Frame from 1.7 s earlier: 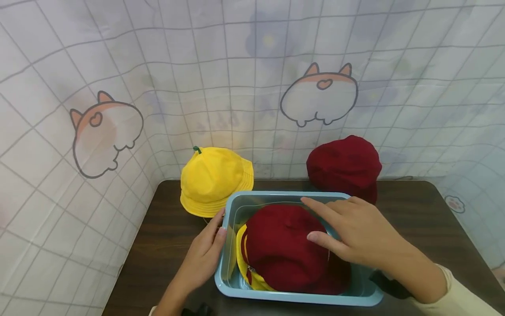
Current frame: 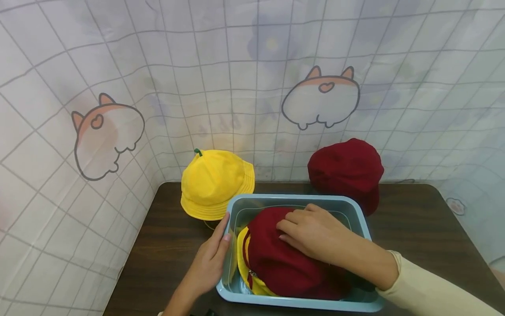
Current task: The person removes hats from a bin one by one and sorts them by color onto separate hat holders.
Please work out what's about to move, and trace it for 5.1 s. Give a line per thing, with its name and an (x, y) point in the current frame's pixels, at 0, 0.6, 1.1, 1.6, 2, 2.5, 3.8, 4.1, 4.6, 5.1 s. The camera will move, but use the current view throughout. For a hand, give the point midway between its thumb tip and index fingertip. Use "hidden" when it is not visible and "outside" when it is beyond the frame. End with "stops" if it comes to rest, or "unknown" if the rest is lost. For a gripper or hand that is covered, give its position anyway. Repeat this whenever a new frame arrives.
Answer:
dark red baseball cap: (293, 255) (293, 255) (293, 252) (296, 233) (302, 212) (323, 185) (372, 122) (368, 128) (356, 136) (350, 147)
right hand: (278, 233) (281, 231) (290, 226) (303, 207) (316, 187) (339, 151) (400, 70) (388, 81) (368, 98) (352, 112)

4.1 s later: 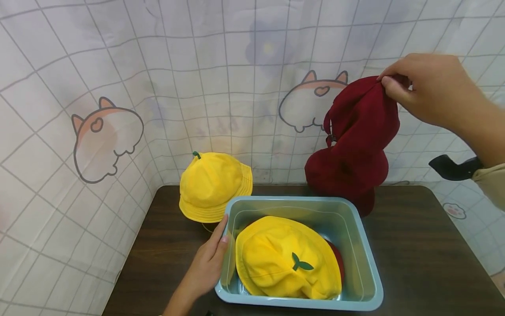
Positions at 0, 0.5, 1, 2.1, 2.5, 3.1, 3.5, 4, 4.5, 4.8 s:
dark red baseball cap: (362, 130) (352, 139) (346, 149) (345, 168) (345, 168) (345, 172) stops
right hand: (381, 84) (362, 101) (347, 115) (353, 141) (351, 140) (346, 150) (371, 140) (397, 165) (380, 199) (375, 201)

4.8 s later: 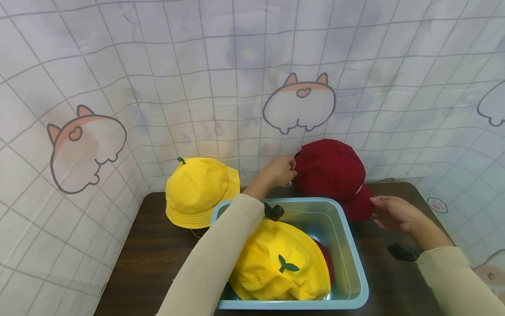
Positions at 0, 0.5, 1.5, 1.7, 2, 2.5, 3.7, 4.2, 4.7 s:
dark red baseball cap: (332, 173) (330, 174) (319, 169) stops
left hand: (291, 171) (286, 172) (295, 163) (296, 173) (266, 199) (227, 220) (219, 225) stops
right hand: (361, 199) (359, 201) (368, 192) (371, 182) (356, 175) (309, 198) (270, 264) stops

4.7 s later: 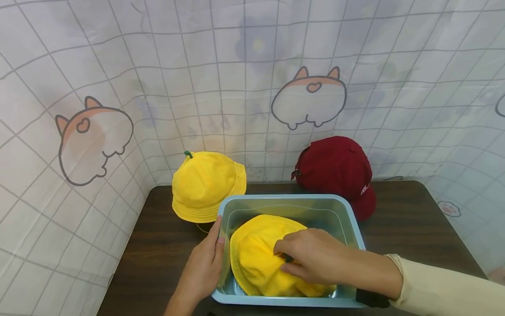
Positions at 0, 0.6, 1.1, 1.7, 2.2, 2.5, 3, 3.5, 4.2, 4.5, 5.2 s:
yellow bucket hat with green sprout: (279, 257) (278, 256) (279, 253) (273, 235) (249, 203) (234, 182) (217, 149) (202, 144) (193, 167) (196, 176) (202, 183)
right hand: (277, 261) (280, 249) (280, 231) (276, 206) (255, 175) (243, 148) (222, 115) (203, 112) (191, 136) (193, 145) (193, 156)

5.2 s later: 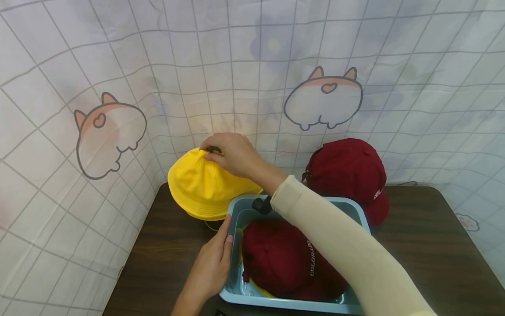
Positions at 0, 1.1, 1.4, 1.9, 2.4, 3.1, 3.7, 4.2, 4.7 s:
left hand: (233, 222) (233, 222) (224, 217) (180, 203) (182, 201) (186, 208) (189, 206) (179, 178) (184, 182)
right hand: (205, 154) (239, 138) (247, 147) (260, 168) (262, 175) (263, 179) (263, 185) (263, 194) (260, 184)

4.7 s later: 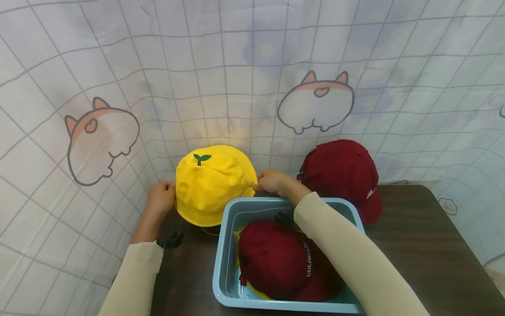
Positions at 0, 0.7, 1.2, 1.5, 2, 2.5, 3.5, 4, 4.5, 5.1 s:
dark red baseball cap: (287, 262) (287, 262) (287, 262) (287, 262) (287, 262) (287, 262) (286, 265) (285, 265) (282, 256) (293, 210)
left hand: (178, 186) (181, 189) (178, 186) (172, 185) (205, 205) (226, 216) stops
right hand: (255, 187) (259, 193) (257, 179) (255, 165) (246, 182) (247, 229) (257, 258) (266, 250) (285, 229) (314, 182)

